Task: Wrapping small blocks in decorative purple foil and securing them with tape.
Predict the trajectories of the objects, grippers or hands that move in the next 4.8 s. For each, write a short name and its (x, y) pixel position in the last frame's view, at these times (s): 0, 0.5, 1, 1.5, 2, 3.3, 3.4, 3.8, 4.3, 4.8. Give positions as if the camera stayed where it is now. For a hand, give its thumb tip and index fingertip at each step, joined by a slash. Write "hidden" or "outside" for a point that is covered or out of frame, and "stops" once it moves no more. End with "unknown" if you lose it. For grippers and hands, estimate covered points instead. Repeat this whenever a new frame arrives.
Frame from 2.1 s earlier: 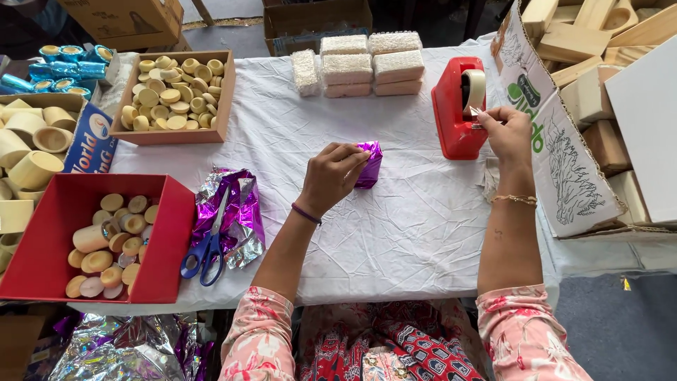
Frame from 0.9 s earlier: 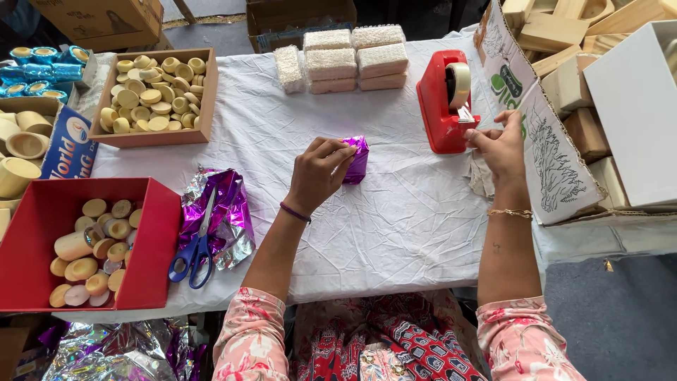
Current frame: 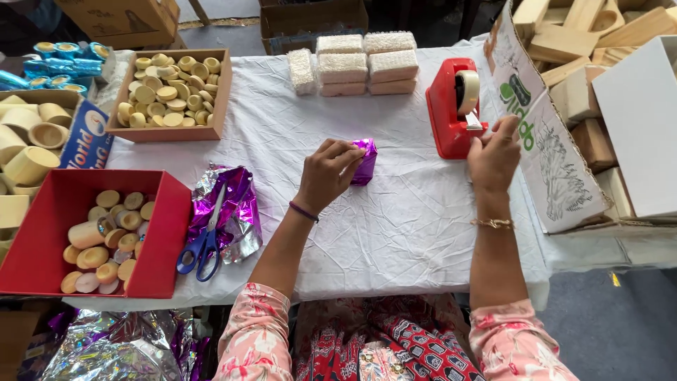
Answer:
left hand: (362, 159)/(364, 153) (361, 160)/(363, 155) (361, 162)/(360, 157) (361, 163)/(365, 150) (361, 164)/(360, 140) (360, 167)/(353, 140) (352, 164)/(346, 136) (350, 156)/(352, 153) (361, 176)/(356, 158) (367, 174)/(341, 114)
right hand: (478, 135)/(499, 128) (464, 148)/(486, 138) (373, 159)/(393, 151) (367, 154)/(390, 144) (370, 168)/(395, 162) (357, 173)/(360, 158) (357, 174)/(363, 151) (357, 182)/(359, 156) (354, 185)/(357, 164) (353, 185)/(356, 167)

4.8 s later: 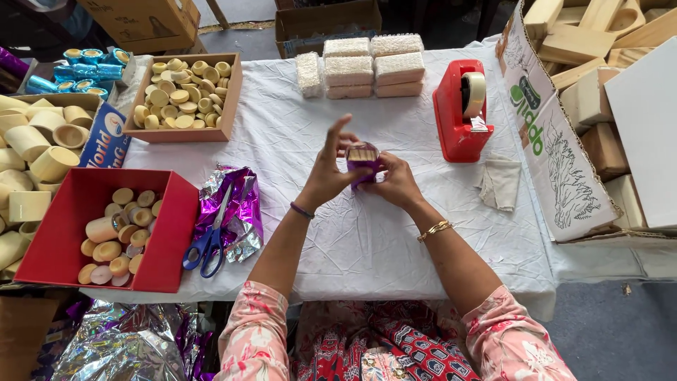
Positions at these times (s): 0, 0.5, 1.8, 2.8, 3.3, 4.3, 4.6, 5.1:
left hand: (373, 176)/(348, 116) (369, 155)/(366, 133) (359, 162)/(341, 150) (354, 148)/(346, 131) (355, 161)/(334, 137) (355, 160)/(350, 136) (357, 159)/(353, 137) (358, 158)/(360, 144)
right hand: (360, 186)/(363, 168) (364, 183)/(365, 161) (366, 164)/(374, 147) (367, 164)/(375, 146) (367, 160)/(376, 144) (358, 149)/(353, 131) (354, 122)/(354, 121) (368, 152)/(374, 147)

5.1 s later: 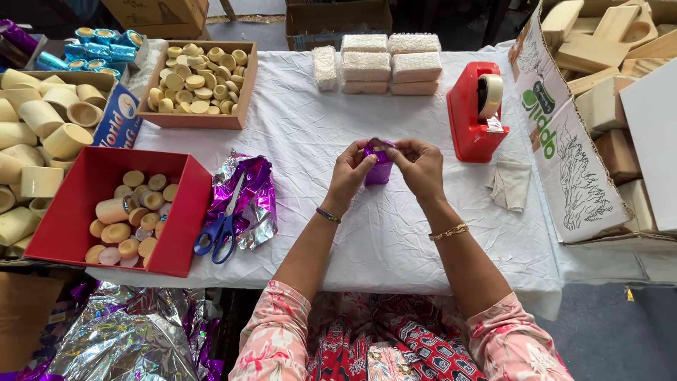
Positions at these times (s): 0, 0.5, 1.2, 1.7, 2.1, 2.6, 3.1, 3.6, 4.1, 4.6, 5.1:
left hand: (373, 157)/(376, 143) (373, 156)/(376, 141) (374, 155)/(374, 139) (373, 155)/(373, 140) (372, 157)/(370, 146) (371, 156)/(370, 153) (379, 169)/(371, 139) (378, 169)/(382, 148) (378, 168)/(378, 156) (377, 173)/(382, 159) (377, 174)/(385, 158)
right hand: (386, 150)/(391, 146) (396, 148)/(388, 146) (385, 143)/(397, 128) (388, 149)/(393, 132) (384, 154)/(376, 141) (385, 153)/(382, 147) (385, 167)/(382, 152) (384, 167)/(382, 159) (386, 167)/(383, 162) (388, 168)/(388, 166) (498, 125)/(500, 127)

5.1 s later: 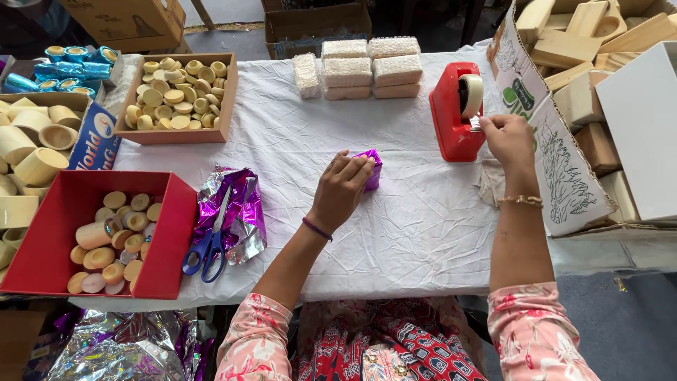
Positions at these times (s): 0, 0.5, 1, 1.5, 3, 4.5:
left hand: (366, 175)/(373, 159) (367, 174)/(372, 158) (366, 173)/(369, 158) (368, 171)/(370, 158) (368, 169)/(360, 150) (370, 170)/(360, 152)
right hand: (482, 119)/(484, 122) (485, 109)/(484, 110) (488, 127)/(504, 116) (478, 137)/(491, 135) (385, 148)/(402, 115) (381, 147)/(377, 154)

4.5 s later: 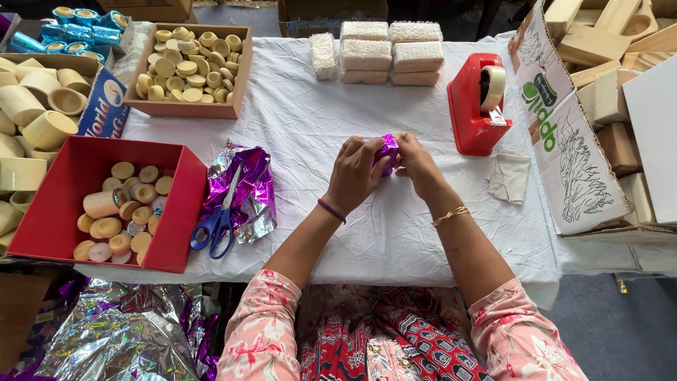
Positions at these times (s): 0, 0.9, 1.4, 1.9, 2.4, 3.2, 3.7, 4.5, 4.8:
left hand: (388, 159)/(381, 140) (378, 169)/(380, 143) (381, 169)/(382, 143) (381, 170)/(381, 144) (373, 162)/(380, 141) (381, 160)/(372, 143) (380, 163)/(375, 142) (373, 169)/(368, 138) (360, 156)/(350, 125)
right hand: (399, 137)/(394, 144) (497, 112)/(501, 118) (503, 126)/(537, 103) (504, 131)/(531, 122) (478, 151)/(490, 143) (384, 145)/(407, 122) (383, 140)/(401, 118) (383, 139)/(397, 124) (381, 174)/(388, 137)

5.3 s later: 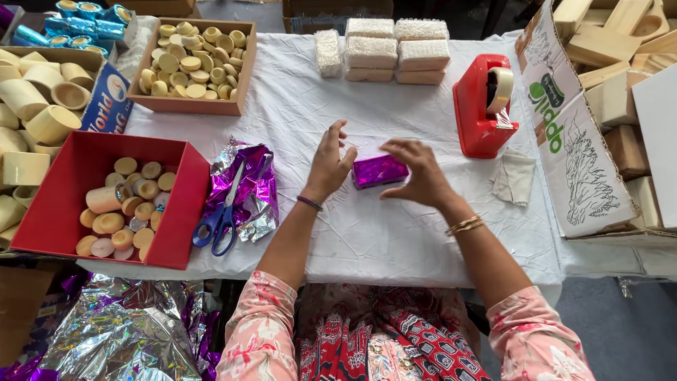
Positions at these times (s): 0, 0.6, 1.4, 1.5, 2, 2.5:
purple foil-wrapped block: (380, 171) (379, 166) (388, 163) (387, 160) (375, 157) (379, 156)
left hand: (356, 149)/(344, 120) (362, 184)/(365, 144) (392, 193)/(374, 128) (381, 188)/(375, 130) (373, 180)/(356, 118) (376, 180)/(355, 116)
right hand: (383, 196)/(381, 151) (395, 186)/(400, 155) (400, 186)/(413, 131) (397, 194)/(405, 135) (395, 176)/(409, 129) (390, 188)/(410, 143)

